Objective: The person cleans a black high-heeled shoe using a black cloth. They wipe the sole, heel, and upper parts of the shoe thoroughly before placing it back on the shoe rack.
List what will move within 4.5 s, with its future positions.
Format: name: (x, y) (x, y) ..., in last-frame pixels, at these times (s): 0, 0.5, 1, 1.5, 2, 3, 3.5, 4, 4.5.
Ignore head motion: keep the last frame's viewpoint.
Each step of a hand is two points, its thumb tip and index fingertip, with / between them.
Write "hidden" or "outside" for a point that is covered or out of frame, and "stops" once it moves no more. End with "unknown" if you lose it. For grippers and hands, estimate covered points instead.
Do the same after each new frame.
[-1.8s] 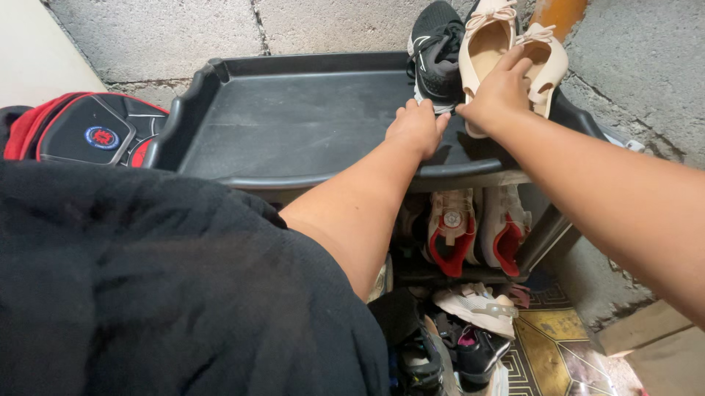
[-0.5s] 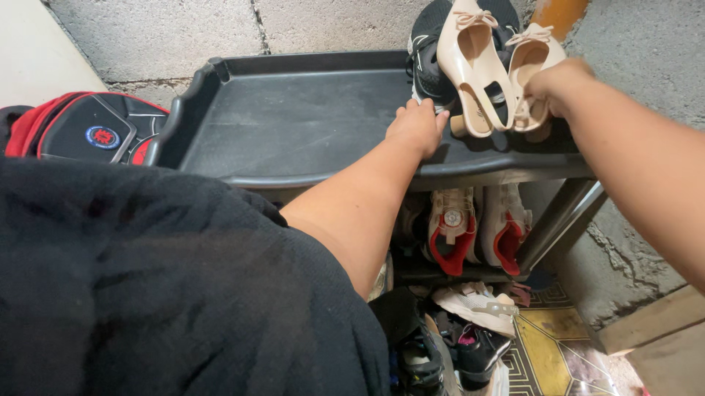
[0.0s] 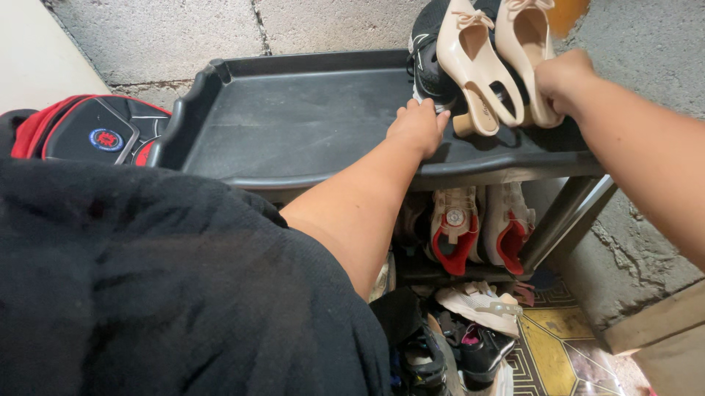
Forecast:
beige slingback heel with bow: (475, 66) (475, 66) (475, 66) (475, 66) (475, 66) (475, 66) (475, 66) (477, 50) (486, 49)
beige slingback heel with bow: (528, 53) (533, 73) (530, 51) (522, 49) (535, 37) (532, 47) (540, 53) stops
right hand: (534, 72)/(545, 72) (521, 65)/(534, 72) (525, 64)/(537, 41) (525, 86)/(523, 56) (530, 83)/(521, 52) (528, 106)/(539, 52) (470, 86)/(508, 43) (471, 83)/(505, 50) (476, 87)/(512, 70)

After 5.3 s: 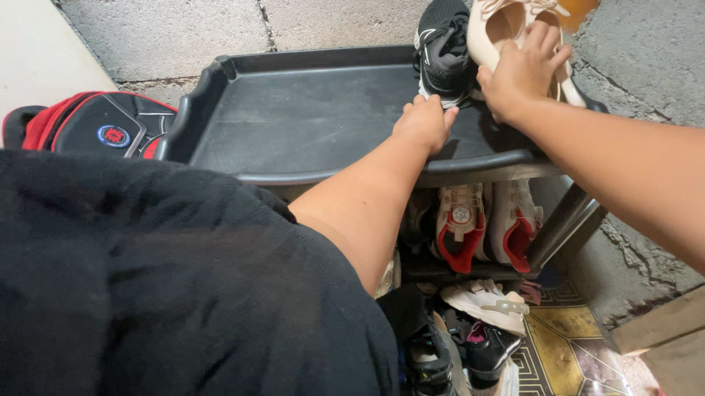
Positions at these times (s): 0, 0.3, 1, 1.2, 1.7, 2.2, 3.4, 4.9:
beige slingback heel with bow: (495, 44) (493, 48) (486, 57) (489, 58) (494, 61) (492, 68) stops
beige slingback heel with bow: (554, 55) (553, 59) (552, 57) (546, 72) stops
left hand: (455, 110)/(437, 109) (454, 110)/(436, 108) (455, 112)/(437, 110) (453, 111)/(435, 108) (459, 100)/(446, 104) (462, 187)/(456, 164) (406, 270)/(397, 244) (376, 248)/(364, 248)
right hand: (481, 73)/(506, 62) (472, 70)/(505, 62) (462, 76)/(496, 39) (472, 95)/(500, 68) (489, 121)/(508, 108) (493, 118)/(495, 111) (464, 262)/(464, 227) (444, 326)/(440, 271)

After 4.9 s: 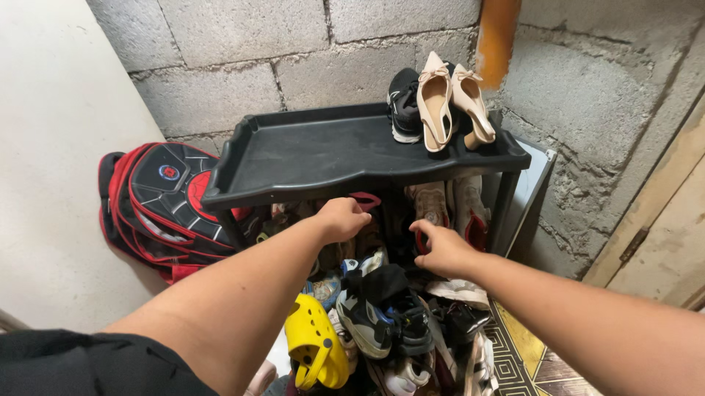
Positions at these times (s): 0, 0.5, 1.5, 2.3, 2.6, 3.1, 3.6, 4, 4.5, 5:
black high-heeled sandal: hidden hidden hidden (391, 315) (391, 315) (362, 324) (332, 333) (307, 340) (349, 182) (359, 170)
white, black and blue sneaker: (363, 321) (363, 321) (380, 318) (428, 275) (418, 278) (371, 323) (333, 358) stops
black sneaker with colorful marks: hidden hidden hidden hidden hidden (392, 293) (397, 309) (378, 308) stops
beige chunky sneaker: (343, 339) (343, 339) hidden (322, 286) (330, 272) stops
left hand: (368, 218)/(360, 222) (373, 252)/(371, 231) (370, 358)/(362, 365) (346, 342)/(351, 323) outside/(347, 391) outside/(338, 395) (343, 361)/(337, 359) (329, 332)/(325, 336) (350, 161)/(343, 160) (362, 142)/(346, 153)
right hand: (418, 264)/(413, 230) (395, 313)/(382, 290) (392, 351)/(373, 308) (464, 315)/(453, 273) (438, 322)/(439, 275) (405, 346)/(389, 321) (413, 324)/(426, 307) (378, 364)/(378, 329) (395, 359)/(390, 337) (453, 320)/(439, 293)

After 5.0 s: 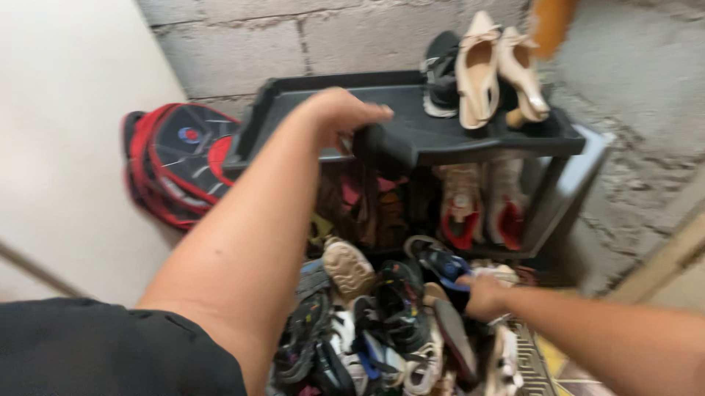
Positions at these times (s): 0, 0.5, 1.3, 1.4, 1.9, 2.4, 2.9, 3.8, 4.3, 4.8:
black high-heeled sandal: (380, 148) (368, 132) (399, 148) (406, 140) (405, 63) (401, 136) (398, 138) (403, 134) (402, 143) (433, 49)
black cloth: hidden hidden hidden hidden hidden hidden (445, 273) (455, 265) (482, 176) (503, 5)
white, black and blue sneaker: (438, 262) (423, 254) (425, 251) (425, 251) (426, 257) (373, 258) (390, 272) stops
black sneaker with colorful marks: (402, 306) (402, 306) (378, 303) (391, 321) stops
left hand: (387, 116)/(367, 129) (376, 94)/(362, 94) (416, 106)/(399, 117) (417, 95)/(400, 108) (399, 10)/(374, 8) (417, 133)/(403, 125) (409, 160)/(394, 128) (420, 161)/(392, 123) (427, 89)/(415, 108) outside
right hand: (471, 312)/(457, 283) (442, 288)/(436, 273) (412, 279)/(404, 275) (428, 276)/(422, 268) (424, 276)/(428, 271) (382, 294)/(371, 273) (454, 274)/(454, 265) (462, 247)/(465, 238) (507, 141)/(502, 143) outside

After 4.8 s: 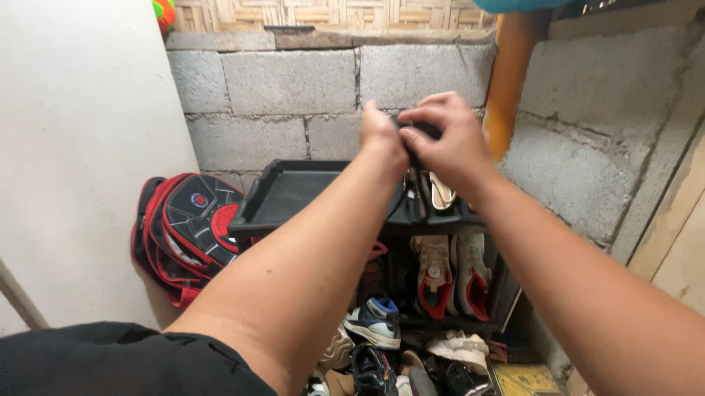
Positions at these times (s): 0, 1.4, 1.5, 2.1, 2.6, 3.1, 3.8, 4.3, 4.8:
black high-heeled sandal: (408, 141) (405, 137) (414, 138) (416, 123) (411, 117) (421, 114) (407, 125) (407, 129) (419, 141)
black cloth: (425, 130) (432, 146) (446, 168) (438, 105) (437, 105) (440, 106) (429, 90) (417, 104) (431, 114)
left hand: (367, 100)/(395, 112) (359, 75)/(384, 93) (363, 76)/(384, 96) (357, 47)/(377, 72) (357, 39)/(382, 64) (374, 34)/(398, 58) (371, 49)/(366, 77) (393, 58)/(394, 79) (406, 63)/(406, 85)
right hand: (413, 124)/(411, 107) (425, 120)/(419, 97) (436, 136)/(426, 116) (447, 96)/(434, 98) (446, 101)/(433, 90) (445, 91)/(435, 82) (437, 103)/(432, 93) (420, 122)/(420, 103) (431, 124)/(427, 108)

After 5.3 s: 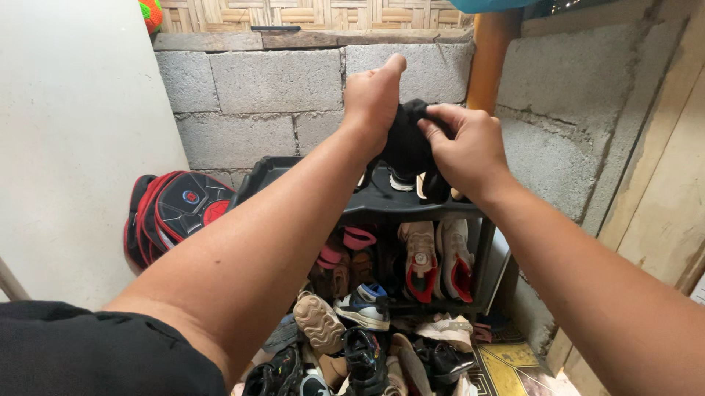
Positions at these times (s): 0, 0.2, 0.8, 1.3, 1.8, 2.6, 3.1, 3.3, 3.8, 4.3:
black high-heeled sandal: (403, 145) (402, 143) (404, 156) (400, 158) (393, 147) (406, 139) (403, 109) (400, 102) (415, 94) (447, 89)
black cloth: (424, 119) (429, 123) (432, 150) (428, 127) (420, 158) (440, 187) (478, 73) (438, 128) (483, 125) (427, 127)
left hand: (398, 58)/(393, 90) (397, 56)/(396, 88) (415, 52)/(402, 83) (391, 53)/(392, 97) (373, 48)/(369, 95) (407, 93)/(408, 124) (408, 122)/(413, 130) (410, 124)/(413, 110) (419, 141)/(407, 113) (426, 155)/(393, 134)
right hand: (419, 122)/(416, 109) (414, 115)/(411, 107) (403, 110)/(398, 105) (423, 109)/(416, 101) (431, 153)/(423, 130) (443, 99)/(410, 122) (465, 55)/(473, 53) (414, 113)/(415, 105) (463, 89)/(461, 79) (421, 132)/(413, 115)

